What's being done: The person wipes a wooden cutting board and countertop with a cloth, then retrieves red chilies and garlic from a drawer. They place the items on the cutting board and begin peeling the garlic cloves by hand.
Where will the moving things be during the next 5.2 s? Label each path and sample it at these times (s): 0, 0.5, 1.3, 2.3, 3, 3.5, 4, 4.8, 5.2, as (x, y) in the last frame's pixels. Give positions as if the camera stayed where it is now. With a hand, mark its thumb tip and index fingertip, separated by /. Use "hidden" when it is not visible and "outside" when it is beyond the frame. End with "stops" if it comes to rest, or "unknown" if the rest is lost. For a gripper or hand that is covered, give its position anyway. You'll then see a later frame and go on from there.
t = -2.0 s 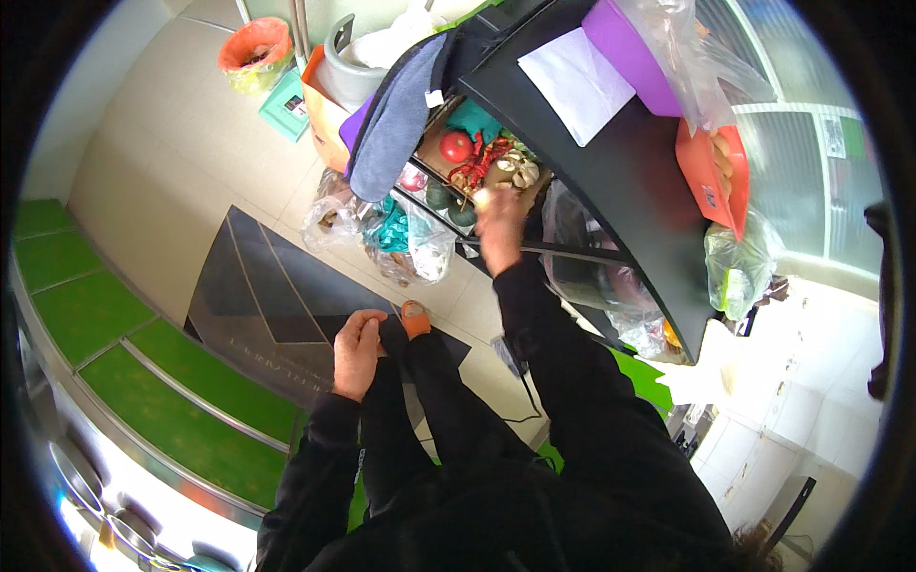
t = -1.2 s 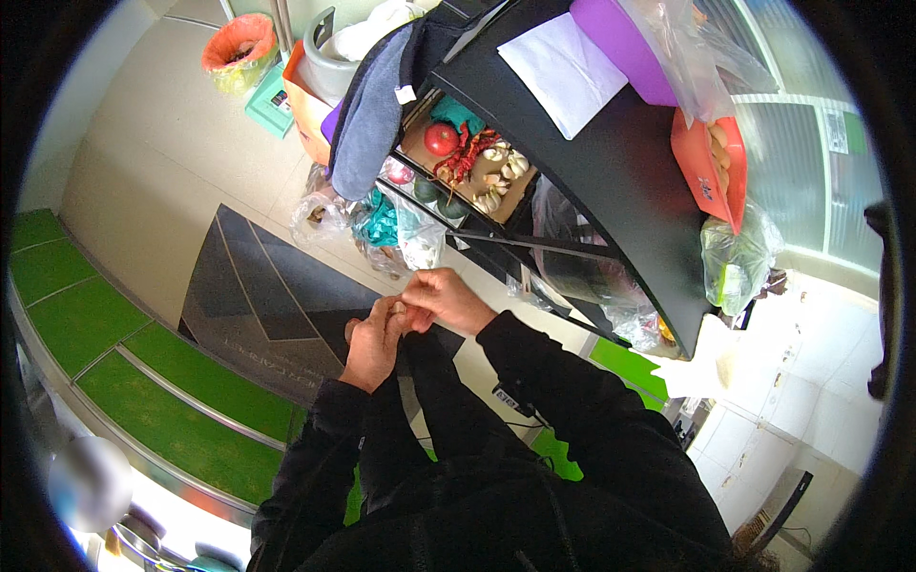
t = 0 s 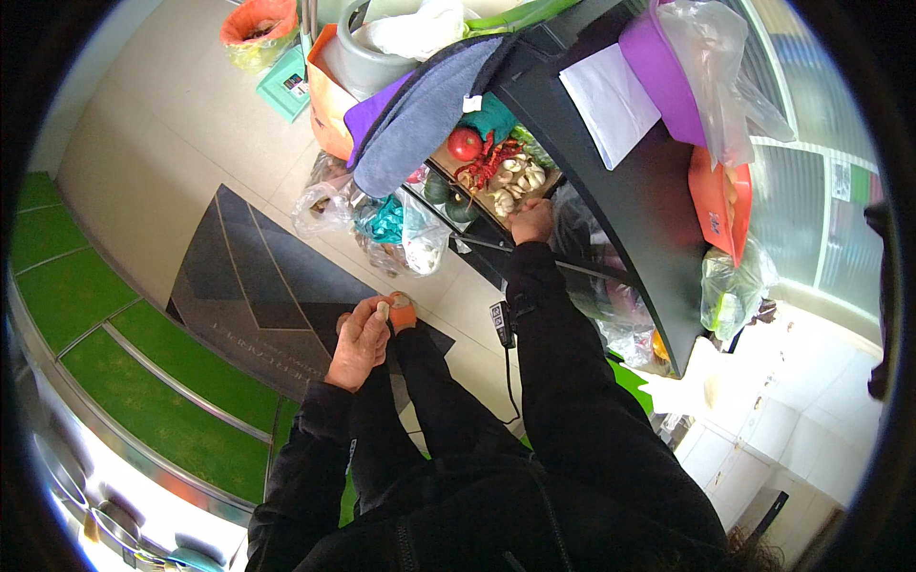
garlic clove: (382, 307) (376, 311) (382, 311) (420, 300) (385, 315) (387, 311) (384, 310) stops
left hand: (384, 307)/(395, 307) (379, 311)/(391, 308) (379, 300)/(393, 303) (432, 300)/(424, 294) (396, 313)/(392, 310) (399, 308)/(396, 306) (395, 305)/(393, 304) stops
right hand: (517, 211)/(526, 203) (520, 207)/(523, 200) (510, 195)/(513, 196) (502, 203)/(509, 201) (527, 175)/(522, 174) (526, 187)/(523, 175) (522, 205)/(518, 203) (515, 199)/(522, 195) (506, 188)/(513, 185)

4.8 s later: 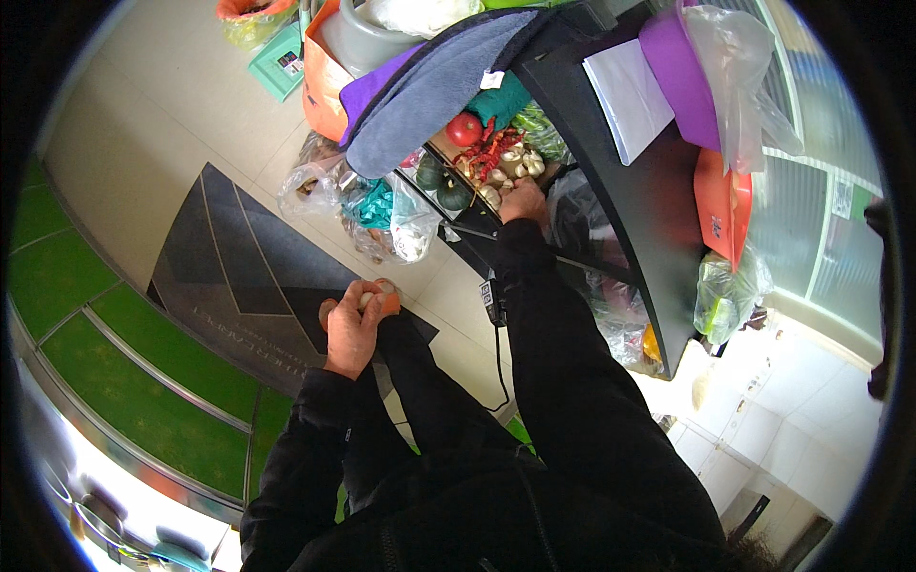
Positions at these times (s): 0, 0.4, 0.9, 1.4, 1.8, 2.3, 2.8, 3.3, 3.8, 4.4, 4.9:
garlic clove: (366, 300) (365, 300) (369, 298) (367, 302) (364, 305) (382, 291) (422, 270) (451, 275) hidden hidden hidden
partial garlic bulb: (490, 196) (490, 196) (490, 196) (508, 192) (499, 181) (512, 182) (501, 236) (511, 285) (516, 228) (507, 179) (507, 179)
left hand: (378, 295)/(378, 294) (378, 296)/(376, 295) (380, 295)/(378, 295) (378, 298)/(378, 297) (376, 302)/(375, 301) (398, 289)/(396, 286) (440, 271)/(442, 266) (459, 288)/(466, 267) (443, 290)/(445, 287) (420, 300)/(411, 285) (403, 295)/(398, 295)
right hand: (510, 189)/(517, 185) (502, 177)/(509, 174) (506, 183)/(519, 181) (515, 180)/(523, 180) (502, 175)/(518, 181) (511, 178)/(503, 165) (482, 227)/(480, 205) (479, 276)/(480, 252) (514, 200)/(506, 203) (430, 281)/(407, 280) (420, 282)/(419, 283)

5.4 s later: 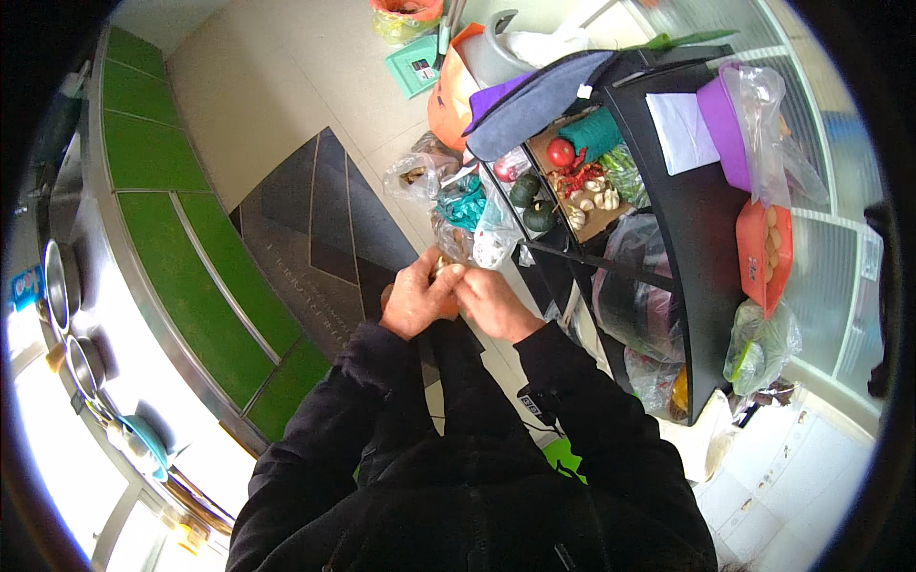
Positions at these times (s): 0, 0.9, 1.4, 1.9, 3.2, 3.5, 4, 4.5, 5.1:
garlic clove: (445, 267) hidden hidden hidden (183, 452) (180, 452) (200, 467) (220, 452) (217, 464)
left hand: (455, 267)/(448, 278) (244, 417)/(249, 414) (233, 475)/(232, 476) (234, 508)/(234, 501) (180, 443)/(177, 437) (186, 452)/(186, 443) (204, 462)/(202, 454) (226, 441)/(220, 448) (264, 515)/(264, 518)
right hand: (450, 278)/(450, 282) (241, 375)/(257, 383) (187, 423)/(199, 428) (179, 441)/(184, 446) (178, 437)/(176, 434) (182, 444)/(181, 440) (172, 417)/(170, 419) (187, 399)/(191, 401) (182, 435)/(175, 433)

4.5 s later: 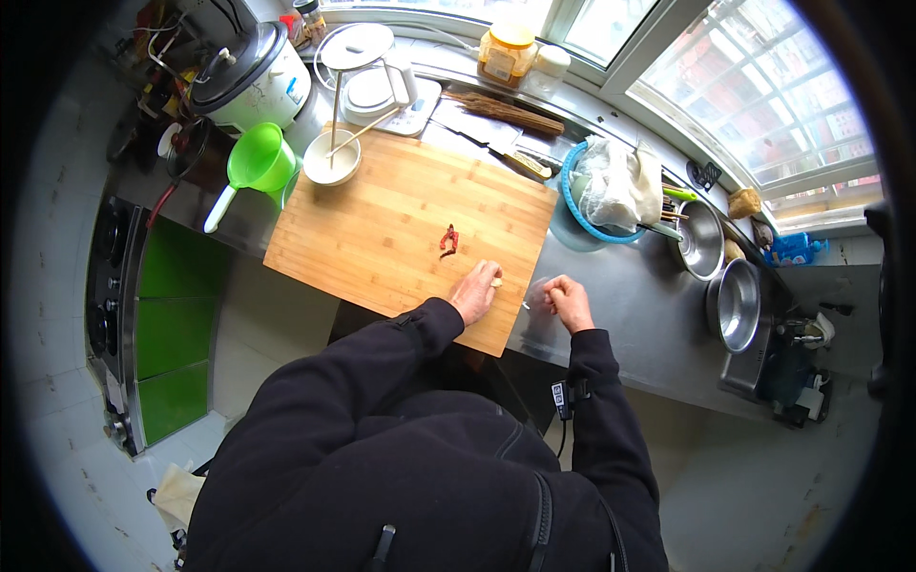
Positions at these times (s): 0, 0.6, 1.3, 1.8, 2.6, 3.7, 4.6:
white bowl: (332, 157) (332, 157) (332, 157) (332, 157) (336, 161) (384, 142) (381, 137)
pair of wooden chopsticks: (348, 124) (348, 124) (348, 124) (352, 129) (329, 117) (379, 100) (385, 97)
left hand: (492, 287)/(497, 272) (413, 231)/(411, 223) (304, 207)/(303, 201) (312, 200)/(309, 192) (322, 195)/(319, 185) (377, 170)/(378, 160) (393, 224)/(392, 219)
right hand: (552, 292)/(547, 291) (550, 254)/(559, 253) (412, 121)/(409, 136) (410, 122)/(406, 130) (365, 125)/(368, 124) (397, 111)/(397, 109) (530, 222)/(531, 218)

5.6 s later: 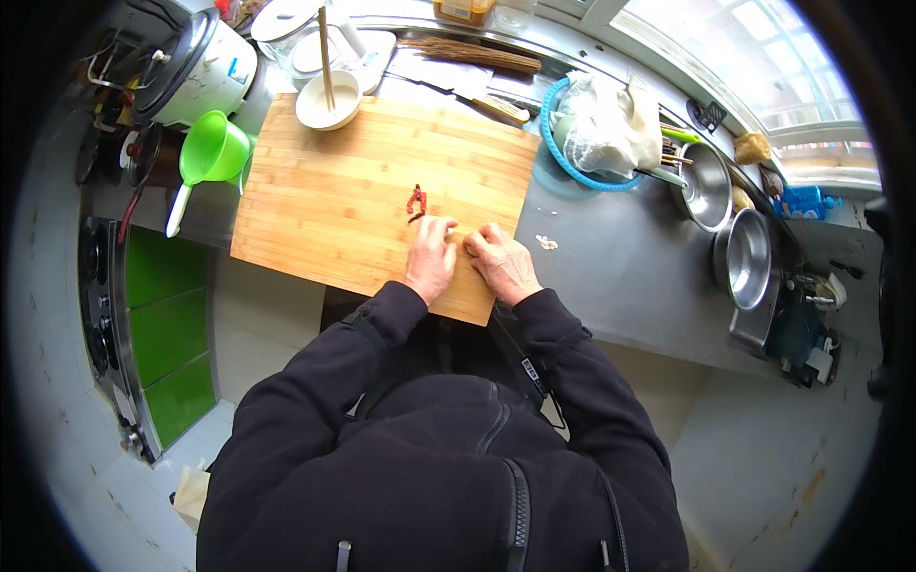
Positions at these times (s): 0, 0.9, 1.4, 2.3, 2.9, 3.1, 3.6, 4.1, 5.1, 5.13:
left hand: (446, 242)/(450, 223) (465, 249)/(469, 238) (465, 244)/(473, 233) (463, 245)/(469, 233) (464, 243)/(472, 230) (466, 245)/(475, 232) (465, 239)/(473, 224) (460, 235)/(466, 225) (463, 246)/(466, 236) (464, 245)/(468, 238)
right hand: (476, 255)/(477, 242) (477, 247)/(479, 254) (479, 241)/(480, 247) (479, 239)/(483, 239) (482, 234)/(482, 241) (479, 235)/(476, 242) (473, 237)/(476, 240) (472, 242)/(476, 240) (476, 237)/(480, 242) (477, 235)/(481, 242)

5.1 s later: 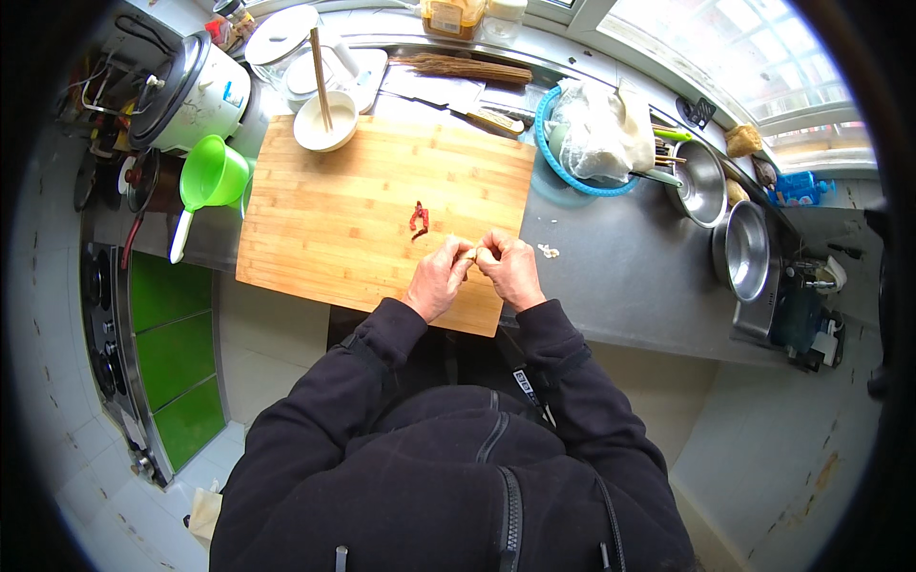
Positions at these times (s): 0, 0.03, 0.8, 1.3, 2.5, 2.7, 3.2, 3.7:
left hand: (467, 259)/(469, 249) (468, 258)/(471, 251) (459, 241)/(463, 242) (467, 255)/(466, 246) (468, 256)/(465, 247) (470, 254)/(466, 248) (460, 243)/(471, 247) (462, 246)/(467, 247)

